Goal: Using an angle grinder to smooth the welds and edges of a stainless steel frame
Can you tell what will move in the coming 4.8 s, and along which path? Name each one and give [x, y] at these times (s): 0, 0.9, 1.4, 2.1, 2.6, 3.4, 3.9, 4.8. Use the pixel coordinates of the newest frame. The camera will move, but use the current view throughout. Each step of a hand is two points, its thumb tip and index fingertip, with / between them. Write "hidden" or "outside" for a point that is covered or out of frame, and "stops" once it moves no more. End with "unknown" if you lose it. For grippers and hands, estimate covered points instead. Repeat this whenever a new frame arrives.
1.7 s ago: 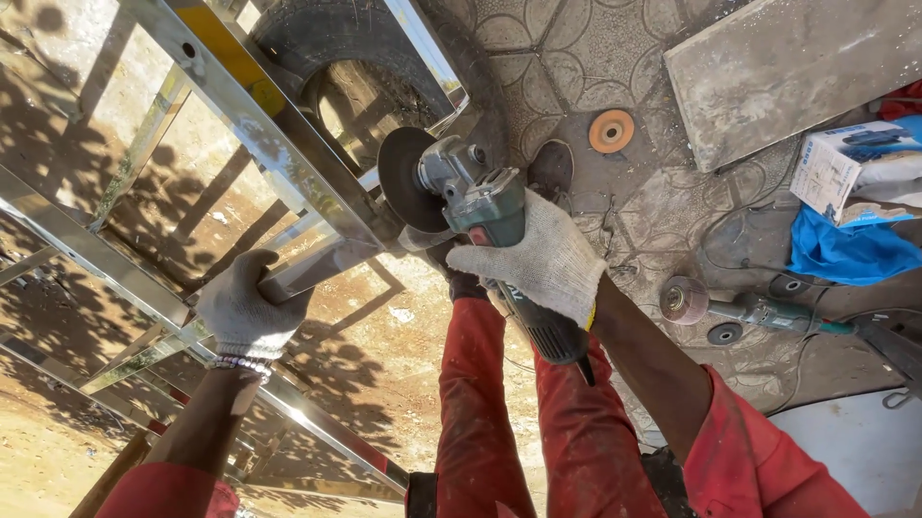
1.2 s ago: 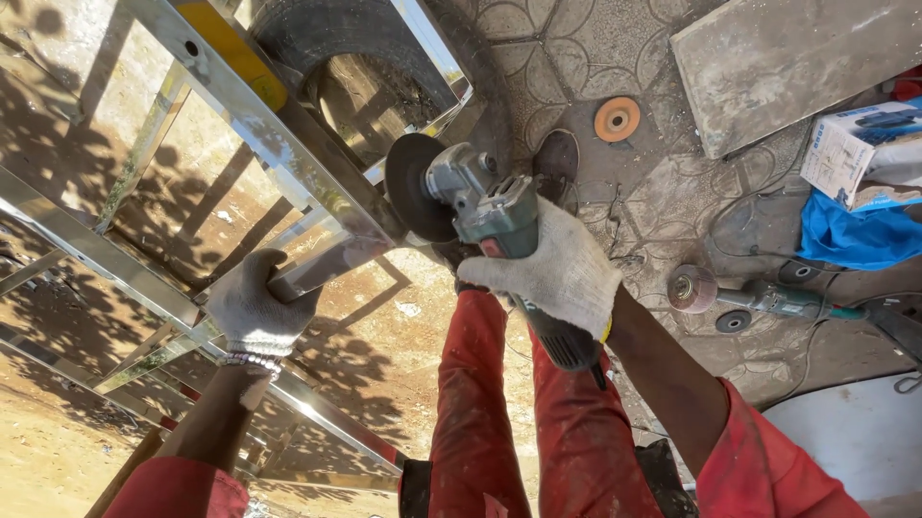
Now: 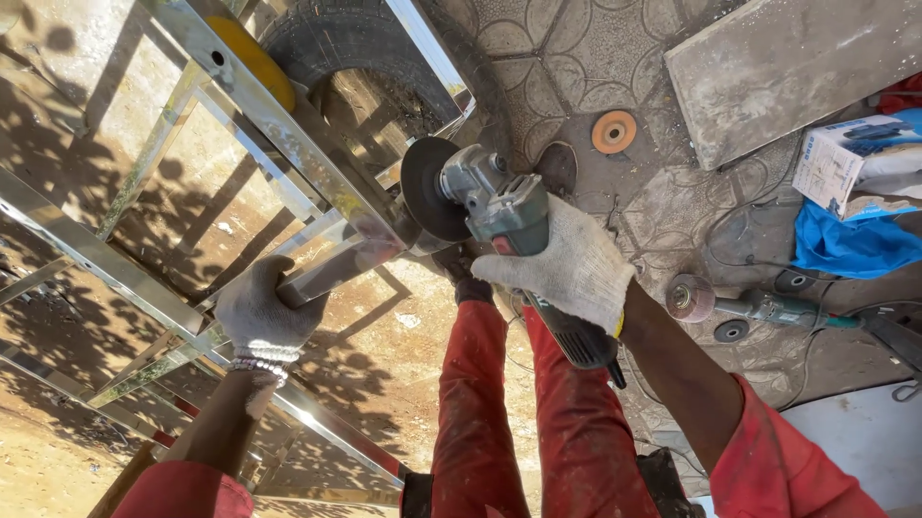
green angle grinder with black disc: [516, 233] [538, 275] [516, 248] [329, 158] [307, 123] [339, 137] [245, 29] outside
stainless steel tube frame: [202, 248] [202, 257] [174, 264] [171, 304] [169, 303] [164, 301] stops
left hand: [336, 286]/[302, 261] [327, 285]/[296, 262] [336, 281]/[315, 274] [369, 268]/[342, 259] [370, 272]/[338, 262] [367, 270]/[335, 260] [369, 270]/[336, 262] [366, 269]/[338, 249]
right hand: [473, 270]/[514, 219] [508, 321]/[524, 287] [477, 313]/[505, 217] [337, 235]/[389, 155] [312, 201]/[366, 118] [333, 222]/[404, 127] [244, 137]/outside [225, 94]/outside

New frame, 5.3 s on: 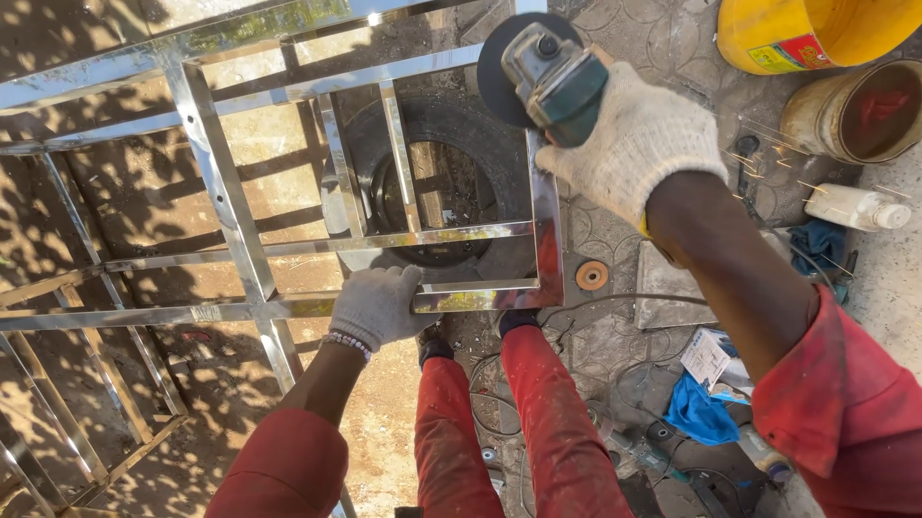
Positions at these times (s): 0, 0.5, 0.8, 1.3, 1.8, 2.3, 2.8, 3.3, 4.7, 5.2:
green angle grinder with black disc: [565, 96] [576, 134] [636, 143] [801, 362] [701, 170] [631, 133] [637, 122] [618, 148] [641, 148] [648, 145]
stainless steel tube frame: [245, 252] [242, 253] [248, 263] [281, 304] [282, 304] [285, 294] [291, 288] stops
left hand: [441, 307]/[411, 293] [440, 305]/[412, 286] [436, 304]/[408, 286] [459, 363]/[442, 355] [424, 298]/[414, 321] [433, 301]/[420, 320] [439, 306]/[427, 328] [446, 311]/[431, 319] [451, 307]/[435, 316] [443, 303]/[433, 325]
right hand: [537, 151]/[594, 58] [542, 184]/[608, 133] [583, 166]/[610, 147] [730, 376]/[750, 328] [645, 227]/[723, 156] [604, 191]/[672, 120] [601, 186]/[673, 125] [583, 199]/[647, 164] [601, 203]/[670, 162] [606, 199]/[681, 154]

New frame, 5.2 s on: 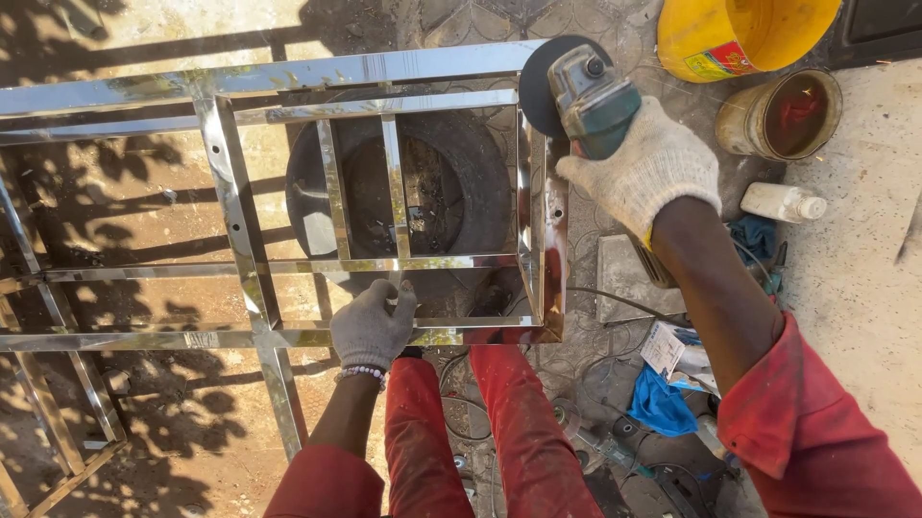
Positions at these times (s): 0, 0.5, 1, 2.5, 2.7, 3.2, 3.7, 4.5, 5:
green angle grinder with black disc: [595, 112] [662, 180] [359, 278] [181, 126] [185, 135] [186, 126] [196, 130] [202, 132] [349, 377]
stainless steel tube frame: [252, 266] [251, 269] [251, 280] [232, 271] [228, 273] [257, 272] [263, 267] [284, 267] [283, 268]
left hand: [407, 284]/[398, 308] [409, 281]/[401, 300] [414, 293]/[399, 300] [133, 310]/[122, 325] [132, 310]/[122, 326] [158, 311]/[133, 327] [157, 312]/[133, 328] [157, 313]/[140, 330] [147, 321]/[136, 337]
right hand: [559, 163]/[625, 123] [604, 191]/[630, 184] [312, 336]/[359, 287] [150, 149]/[252, 131] [173, 174]/[239, 138] [179, 181]/[230, 141] [183, 187]/[240, 142] [204, 185]/[224, 141] [306, 418]/[327, 399]

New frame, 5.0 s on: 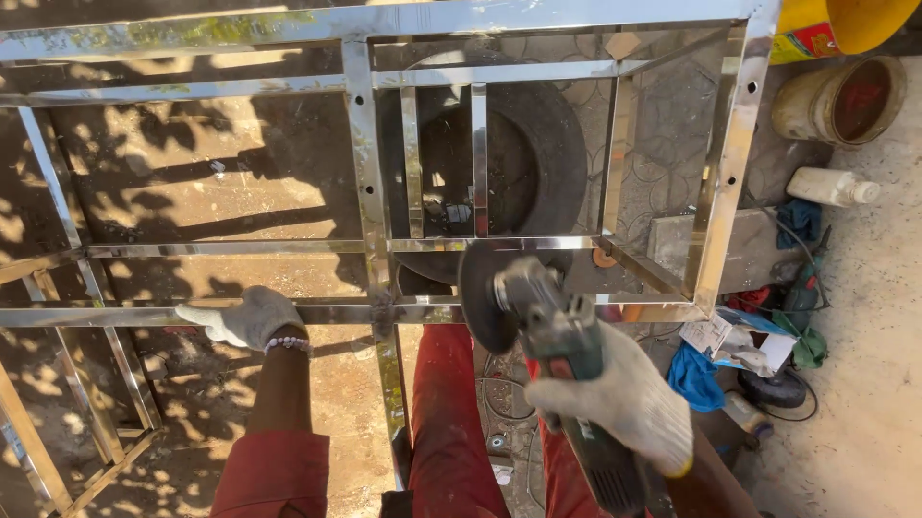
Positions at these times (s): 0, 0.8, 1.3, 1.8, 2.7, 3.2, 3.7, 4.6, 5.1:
green angle grinder with black disc: [565, 353] [665, 415] [692, 403] [692, 358] [683, 324] [686, 316] [683, 323] stops
stainless steel tube frame: [375, 245] [389, 261] [457, 254] [460, 219] [476, 227] [475, 219] [469, 218] [462, 215] [471, 210]
left hand: [246, 299]/[229, 317] [364, 241]/[316, 235] [473, 274]/[475, 282] [463, 276]/[466, 280] [485, 271]/[485, 283] [477, 268]/[479, 280] [473, 265]/[472, 280] stops
right hand: [530, 395]/[533, 376] [662, 448]/[667, 431] [675, 413]/[681, 400] [692, 391]/[676, 368] [680, 334]/[665, 324] [687, 329]/[673, 319] [683, 339]/[673, 328] [687, 338]/[670, 325] [689, 344]/[665, 324]

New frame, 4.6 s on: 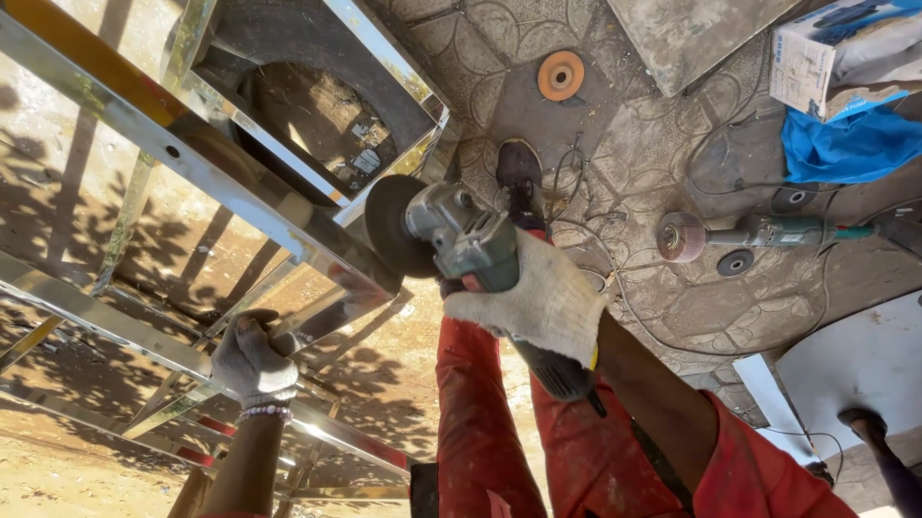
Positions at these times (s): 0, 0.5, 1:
green angle grinder with black disc: [481, 262] [470, 273] [462, 263]
right hand: [449, 305]/[481, 260] [432, 325]/[463, 269] [427, 315]/[462, 262]

